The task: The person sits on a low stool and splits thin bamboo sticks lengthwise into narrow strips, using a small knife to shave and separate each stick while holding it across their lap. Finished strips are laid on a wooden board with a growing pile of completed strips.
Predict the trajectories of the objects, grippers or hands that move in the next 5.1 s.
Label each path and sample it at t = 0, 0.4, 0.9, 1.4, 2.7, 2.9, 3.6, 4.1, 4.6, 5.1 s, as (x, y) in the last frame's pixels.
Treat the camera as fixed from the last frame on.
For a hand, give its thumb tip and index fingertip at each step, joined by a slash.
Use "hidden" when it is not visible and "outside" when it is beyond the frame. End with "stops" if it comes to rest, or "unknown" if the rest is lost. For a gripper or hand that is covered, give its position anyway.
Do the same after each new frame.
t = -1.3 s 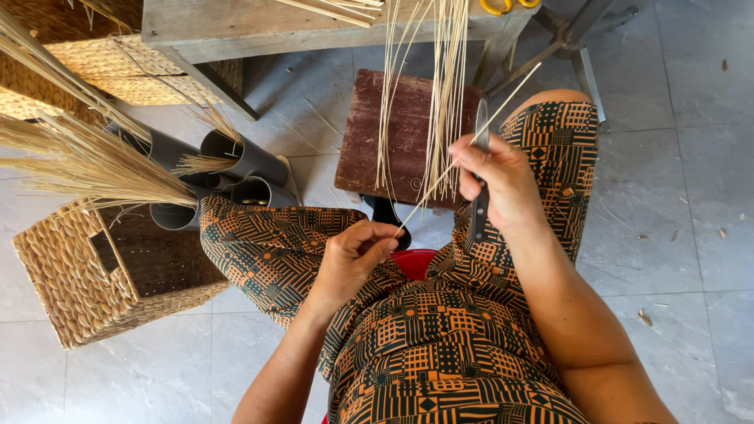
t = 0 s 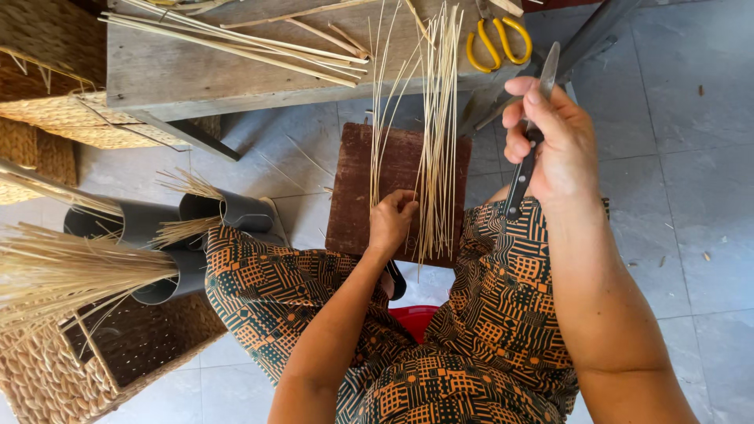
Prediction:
small knife with black handle: (533, 132) (520, 147) (508, 153) (501, 158) (501, 159) (502, 158) (503, 156) (504, 155) (518, 143) (527, 128)
thin bamboo strip: hidden hidden hidden (389, 141) (389, 141) (389, 141) (390, 141) (396, 148) (394, 168) (387, 201)
small bunch of bamboo strips: (379, 124) (379, 124) (376, 132) (378, 126) (354, 115) (360, 116) (357, 127) stops
left hand: (419, 197)/(415, 187) (388, 184)/(385, 173) (384, 178)/(374, 160) (387, 164)/(381, 167) (361, 132)/(361, 126) (363, 139)/(353, 122) (395, 153)/(393, 135) (401, 166)/(403, 156) (394, 190)/(387, 174) (385, 214)/(389, 211)
right hand: (535, 96)/(517, 88) (519, 117)/(499, 112) (503, 128)/(485, 122) (493, 130)/(476, 125) (493, 133)/(475, 126) (495, 132)/(477, 125) (495, 130)/(478, 124) (496, 128)/(479, 121) (517, 106)/(496, 102) (539, 99)/(514, 82)

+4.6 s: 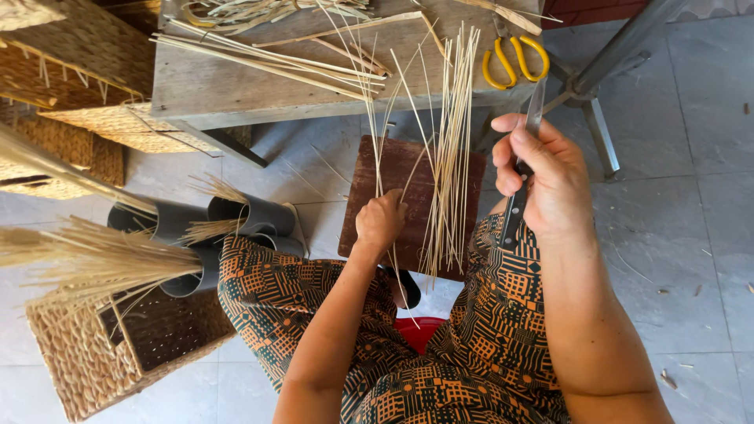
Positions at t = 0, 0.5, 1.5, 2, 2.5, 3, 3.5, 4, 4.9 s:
small knife with black handle: (524, 165) (536, 150) (483, 204) (476, 289) (553, 290) (537, 326) (531, 327) (533, 330) (582, 314)
thin bamboo strip: (408, 183) (397, 215) (430, 253) (502, 275) (494, 300) (474, 291) (454, 330) (452, 334) (498, 293)
left hand: (408, 204)/(402, 188) (396, 227)/(400, 225) (439, 267)/(435, 251) (436, 306)/(442, 303) (414, 339)/(418, 342) (404, 332)/(409, 332) (434, 341)/(436, 314) (450, 305)/(449, 302) (358, 285)/(355, 287)
right hand: (524, 129)/(504, 124) (547, 122)/(523, 104) (475, 211)/(452, 192) (471, 286)/(450, 262) (554, 265)/(535, 250) (537, 304)/(525, 255) (526, 312)/(508, 269) (531, 317)/(513, 270) (593, 296)/(591, 247)

